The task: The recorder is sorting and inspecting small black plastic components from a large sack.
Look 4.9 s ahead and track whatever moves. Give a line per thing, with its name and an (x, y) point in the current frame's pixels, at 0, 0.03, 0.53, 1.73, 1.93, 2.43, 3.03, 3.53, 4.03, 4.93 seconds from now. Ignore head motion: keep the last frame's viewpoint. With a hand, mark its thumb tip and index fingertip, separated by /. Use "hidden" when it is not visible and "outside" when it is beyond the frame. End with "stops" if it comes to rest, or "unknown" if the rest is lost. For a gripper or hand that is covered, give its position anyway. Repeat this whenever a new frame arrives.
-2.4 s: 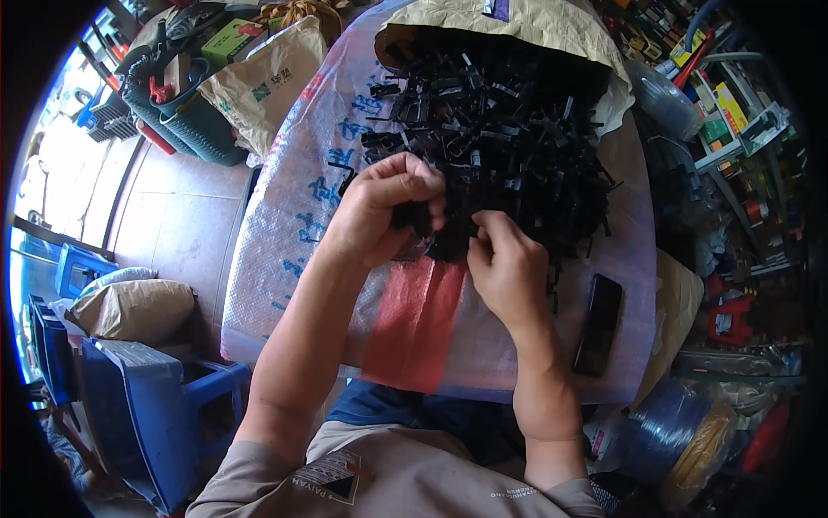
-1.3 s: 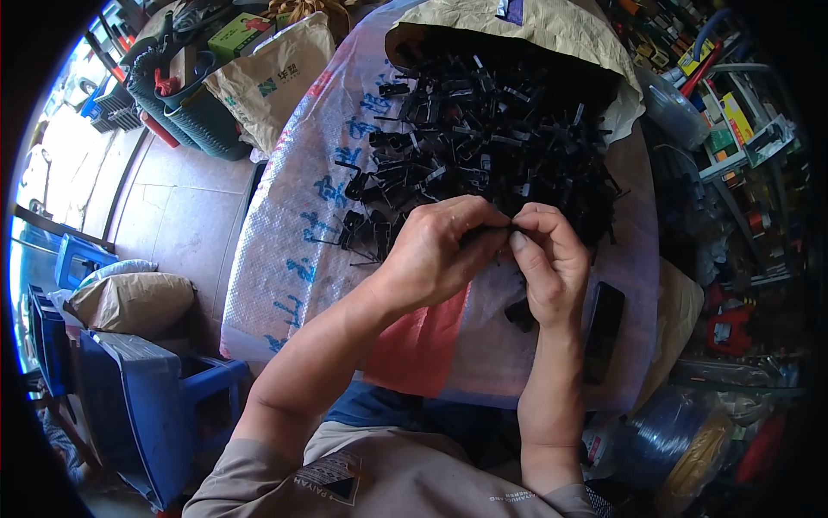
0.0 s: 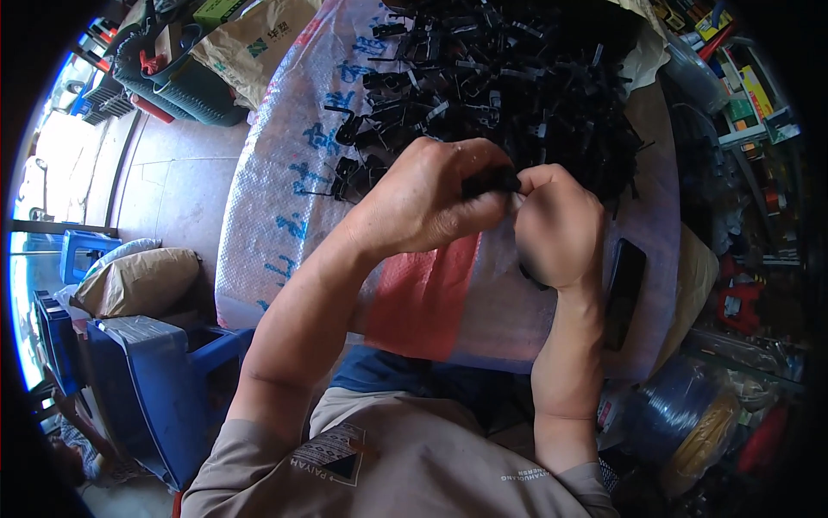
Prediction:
small black plastic component: (494, 183) (494, 181) (433, 143) hidden hidden hidden hidden hidden hidden hidden
small black plastic component: hidden hidden hidden (519, 174) (525, 178) (529, 178) (511, 192) hidden hidden hidden
small black plastic component: hidden hidden hidden hidden hidden hidden hidden (480, 210) (515, 184) (566, 165)
handful of black plastic pieces: hidden hidden (389, 131) hidden hidden hidden hidden (363, 119) (231, 78) hidden
left hand: (503, 202)/(500, 168) (503, 201)/(499, 167) (382, 78)/(401, 74) (510, 177)/(510, 167) (518, 184)/(517, 179) (514, 195)/(511, 169) (504, 209)/(507, 179) (368, 83)/(388, 66) (232, 61)/(236, 52) (551, 179)/(550, 155)
right hand: (510, 199)/(515, 191) (508, 199)/(514, 189) (461, 195)/(476, 183) (533, 181)/(530, 163) (540, 183)/(539, 166) (531, 187)/(533, 196) (521, 202)/(519, 209) (472, 219)/(484, 198) (515, 197)/(510, 168) (604, 158)/(575, 159)

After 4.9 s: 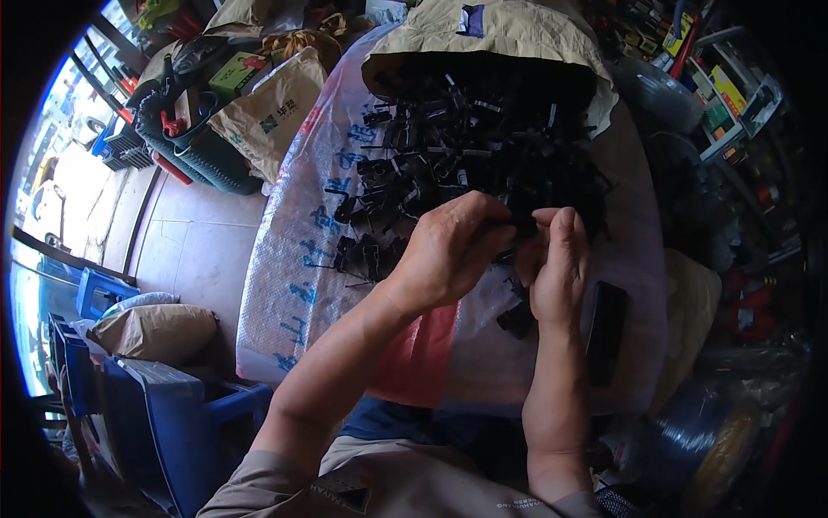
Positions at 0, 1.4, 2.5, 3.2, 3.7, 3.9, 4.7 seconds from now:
small black plastic component: (523, 225) (507, 242) hidden hidden hidden hidden hidden
small black plastic component: hidden hidden (470, 281) (495, 230) (498, 227) (499, 231) (485, 243)
left hand: (510, 240)/(507, 219) (487, 224)/(514, 228) (457, 198)/(458, 198) (500, 254)/(491, 215) (487, 237)/(486, 235) (487, 239)/(487, 235) (490, 258)/(493, 230)
right hand: (556, 213)/(534, 218) (522, 246)/(515, 244) (479, 292)/(477, 263) (521, 205)/(496, 190) (507, 233)/(504, 220) (507, 238)/(504, 225) (503, 250)/(499, 251)

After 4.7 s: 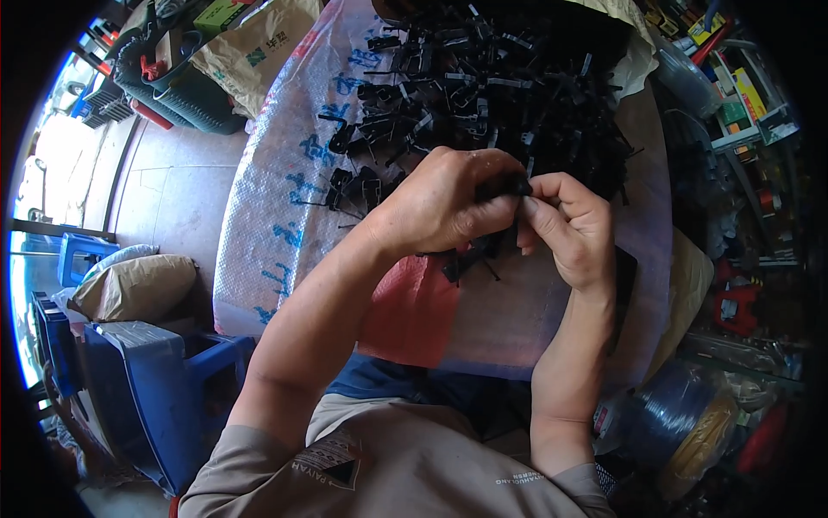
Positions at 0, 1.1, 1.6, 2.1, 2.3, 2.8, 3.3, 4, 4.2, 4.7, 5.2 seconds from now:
small black plastic component: hidden (555, 184) (535, 183) (521, 173) (525, 173) (532, 177) (509, 189) (528, 156) (518, 149) (512, 188) (524, 167)
left hand: (513, 204)/(515, 173) (482, 150)/(488, 125) (523, 197)/(521, 163) (520, 185)/(517, 172) (519, 184)/(517, 174) (517, 176)/(519, 180) (513, 208)/(508, 176) (517, 169)/(516, 147) (517, 168)/(512, 141) (518, 206)/(520, 173) (519, 189)/(518, 150)
right hand: (527, 197)/(521, 197) (575, 157)/(571, 171) (577, 162)/(548, 173) (535, 182)/(535, 165) (538, 182)/(538, 165) (541, 189)/(536, 178) (528, 201)/(521, 196) (545, 187)/(541, 184) (549, 189)/(534, 186) (532, 198)/(530, 196) (540, 180)/(541, 174)

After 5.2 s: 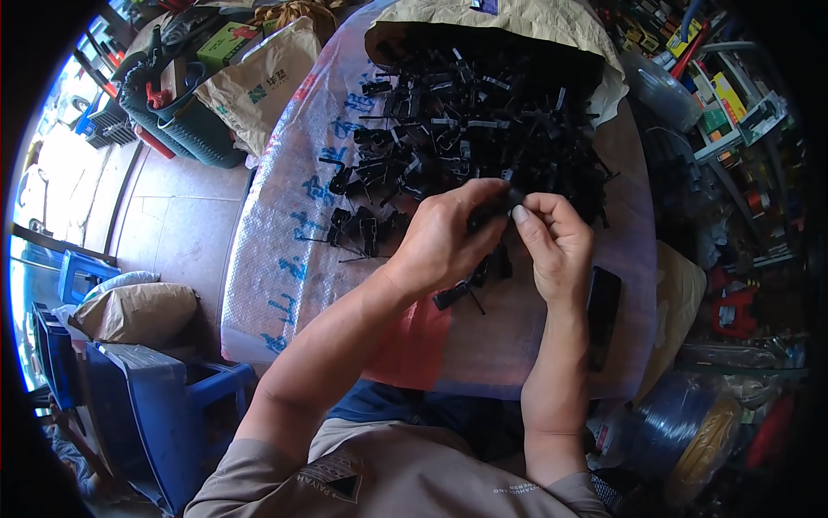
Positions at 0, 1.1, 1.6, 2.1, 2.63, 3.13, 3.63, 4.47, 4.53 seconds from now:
small black plastic component: (505, 202) (502, 207) (436, 169) hidden hidden hidden hidden hidden hidden
small black plastic component: hidden hidden (503, 245) (552, 212) (510, 209) (513, 214) (521, 215) hidden hidden
handful of black plastic pieces: hidden hidden (425, 189) (452, 228) hidden hidden hidden (425, 196) (427, 197)
left hand: (501, 222)/(500, 187) (502, 213)/(502, 199) (420, 150)/(435, 153) (478, 182)/(495, 188) (509, 220)/(504, 204) (504, 224)/(501, 218) (511, 223)/(511, 215) (426, 153)/(441, 148) (428, 154)/(437, 151)
right hand: (519, 213)/(520, 207) (520, 212)/(517, 202) (506, 255)/(514, 240) (574, 211)/(566, 192) (533, 214)/(521, 197) (523, 224)/(520, 210) (525, 225)/(523, 222) (467, 285)/(470, 266) (475, 279)/(479, 261)

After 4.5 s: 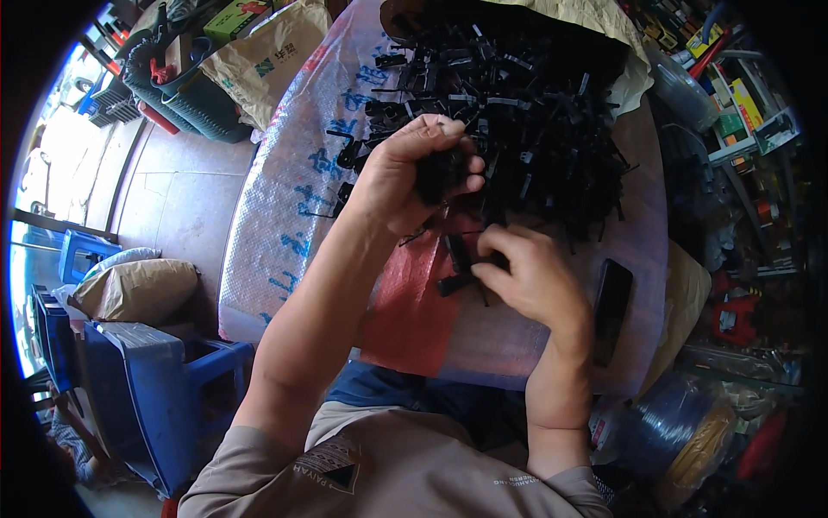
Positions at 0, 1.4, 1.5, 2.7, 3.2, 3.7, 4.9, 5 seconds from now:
small black plastic component: (489, 260) (529, 194) (529, 194) (517, 203) (488, 151) hidden hidden hidden
black plastic component with stem: (457, 282) (457, 282) (457, 282) (457, 282) (457, 282) (457, 282) (542, 191) (557, 191)
handful of black plastic pieces: (441, 174) hidden hidden hidden (453, 197) (469, 205) hidden hidden
left hand: (445, 128)/(455, 125) (521, 203)/(520, 194) (522, 203)/(519, 194) (516, 220)/(515, 190) (477, 151)/(500, 139) (504, 159)/(501, 165) (527, 219)/(516, 178) (550, 218)/(526, 176)
right hand: (486, 263)/(491, 245) (543, 201)/(535, 182) (543, 201)/(536, 182) (533, 215)/(526, 211) (490, 226)/(501, 217) (526, 201)/(540, 178) (576, 192)/(564, 171) (582, 196)/(571, 176)

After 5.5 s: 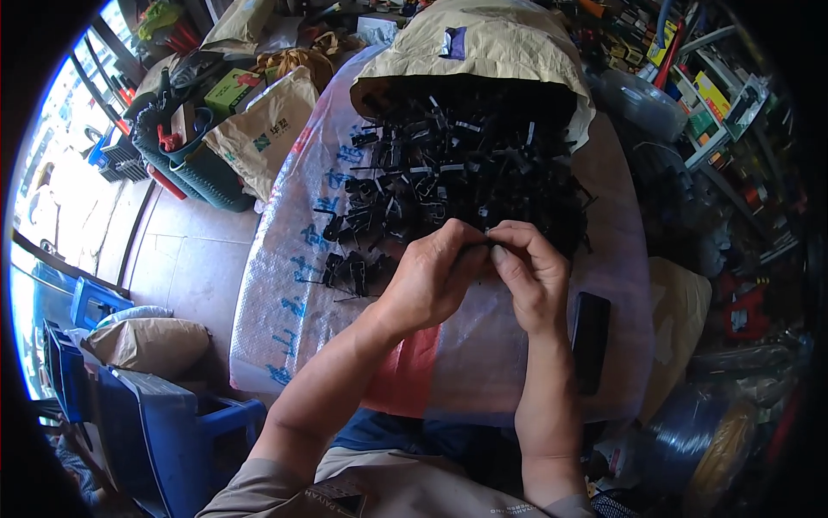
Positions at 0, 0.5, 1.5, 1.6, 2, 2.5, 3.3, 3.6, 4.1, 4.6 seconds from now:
black plastic component with stem: (486, 246) (492, 250) (418, 223) hidden hidden hidden hidden hidden hidden hidden
small black plastic component: hidden hidden hidden hidden (461, 267) (497, 239) (466, 252) (478, 251) (485, 254) (487, 253)
handful of black plastic pieces: hidden hidden hidden (336, 283) (350, 307) (370, 339) hidden hidden hidden hidden
left hand: (482, 255)/(477, 245) (477, 264)/(478, 254) (422, 246)/(426, 214) (393, 293)/(368, 262) outside (432, 332)/(420, 315) (476, 266)/(472, 249) (475, 257)/(473, 253) (476, 264)/(475, 257) (480, 266)/(482, 252)
right hand: (497, 250)/(494, 236) (497, 256)/(496, 244) (480, 258)/(486, 246) (465, 275)/(481, 253) (460, 271)/(465, 251) (514, 230)/(509, 227) (495, 251)/(489, 241) (491, 255)/(485, 242) (498, 260)/(493, 251) (501, 259)/(497, 243)

